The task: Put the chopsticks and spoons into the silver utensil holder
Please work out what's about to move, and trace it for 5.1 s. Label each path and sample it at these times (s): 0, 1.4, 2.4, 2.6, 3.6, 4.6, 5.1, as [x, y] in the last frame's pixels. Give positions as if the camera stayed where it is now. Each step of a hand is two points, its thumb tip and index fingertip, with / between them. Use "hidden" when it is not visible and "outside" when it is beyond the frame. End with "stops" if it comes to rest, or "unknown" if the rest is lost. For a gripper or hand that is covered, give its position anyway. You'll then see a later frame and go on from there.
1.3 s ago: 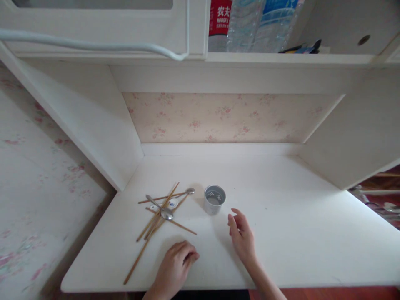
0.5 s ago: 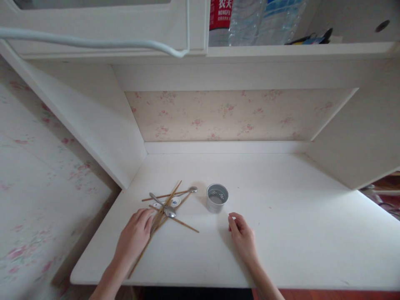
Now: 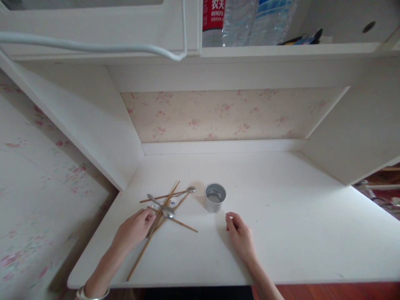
wooden chopstick: [169, 214] [181, 210] [205, 167] [210, 164] [213, 169] [213, 180] [213, 180]
left hand: [153, 217]/[153, 219] [179, 223]/[181, 216] [206, 176]/[206, 172] [214, 170]/[213, 163] [217, 169]/[217, 170] [209, 185]/[207, 182] [178, 233]/[180, 233]
right hand: [228, 218]/[225, 217] [218, 228]/[214, 228] [220, 227]/[215, 228] [220, 226]/[215, 227] [219, 226]/[214, 228] [217, 226]/[212, 227] [181, 223]/[179, 219]

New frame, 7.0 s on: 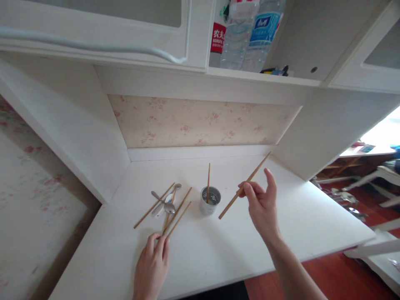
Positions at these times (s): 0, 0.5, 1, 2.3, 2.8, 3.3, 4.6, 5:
wooden chopstick: [244, 186] [224, 171] [213, 180] stops
wooden chopstick: [173, 228] [173, 225] [174, 224] [171, 223] [193, 176] [208, 169] [209, 182] [208, 182]
dark wooden chopstick: [178, 210] [180, 210] [184, 208] [204, 215] stops
left hand: [168, 243]/[168, 237] [168, 242]/[167, 236] [169, 240]/[168, 235] [169, 239]/[167, 235] [196, 190]/[193, 184] [211, 170]/[208, 172] [210, 184]/[208, 184] [199, 201]/[198, 202]
right hand: [246, 186]/[262, 170] [226, 166]/[223, 167] [215, 178]/[211, 182] [214, 181]/[209, 185] [234, 196]/[229, 194] [238, 210]/[233, 206] [236, 211]/[233, 208] [239, 211]/[235, 213]

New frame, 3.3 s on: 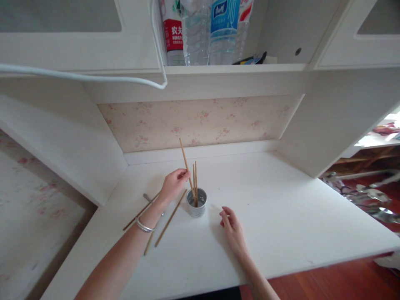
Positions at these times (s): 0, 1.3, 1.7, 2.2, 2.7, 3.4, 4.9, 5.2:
wooden chopstick: [188, 171] [194, 183] stops
dark wooden chopstick: [171, 217] [171, 217] [171, 217] [171, 217] [162, 221] [155, 194] [197, 183] [198, 183]
left hand: [190, 173]/[190, 174] [194, 186]/[194, 186] [179, 204]/[181, 205] [177, 242]/[180, 250] [176, 245]/[178, 254] [178, 251]/[180, 259] [176, 244]/[178, 252] [156, 226]/[156, 228]
right hand: [223, 213]/[221, 209] [223, 214]/[221, 210] [225, 214]/[222, 216] [171, 222]/[168, 224] [172, 216]/[172, 214] [168, 198]/[167, 184] [197, 185]/[196, 185] [207, 191]/[205, 190]

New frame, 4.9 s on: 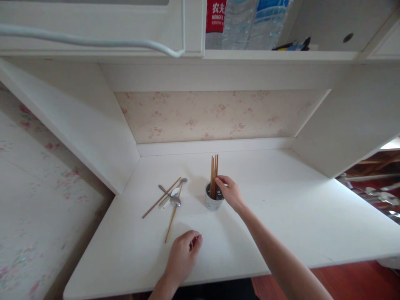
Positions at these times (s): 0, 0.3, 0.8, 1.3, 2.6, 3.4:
wooden chopstick: [174, 212] [174, 211] [187, 215] [198, 162] [210, 177] [211, 177]
left hand: [199, 234]/[200, 242] [177, 216]/[175, 218] [186, 219]/[187, 223] [205, 173]/[200, 170] [213, 179]/[212, 181] [213, 178]/[211, 181]
right hand: [218, 178]/[215, 178] [228, 184]/[224, 184] [232, 198]/[229, 197] [236, 199]/[232, 197] stops

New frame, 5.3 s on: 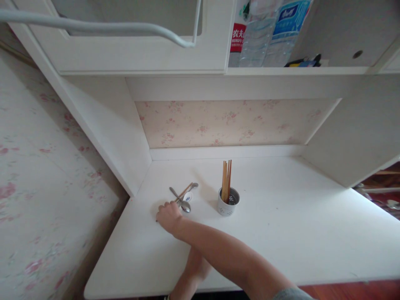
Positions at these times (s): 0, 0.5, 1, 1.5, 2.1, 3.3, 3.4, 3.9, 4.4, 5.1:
dark wooden chopstick: [176, 201] [173, 200] [200, 203] [247, 178] [247, 171] [231, 182] stops
large metal spoon: [180, 200] [180, 200] [180, 200] [180, 200] [180, 200] [180, 200] [180, 200] [180, 200] [194, 199] [224, 178]
right hand: [160, 217]/[161, 219] [164, 211]/[159, 206] [197, 229]/[195, 222] [242, 193]/[236, 193] [249, 174]/[244, 173] [234, 187]/[229, 190] [233, 187]/[229, 190] [229, 210]/[238, 187] unknown

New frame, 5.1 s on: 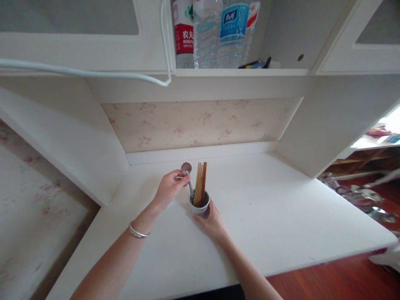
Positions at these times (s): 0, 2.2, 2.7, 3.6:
large metal spoon: [189, 180] [191, 195] stops
slim metal spoon: hidden hidden [148, 189] [201, 191]

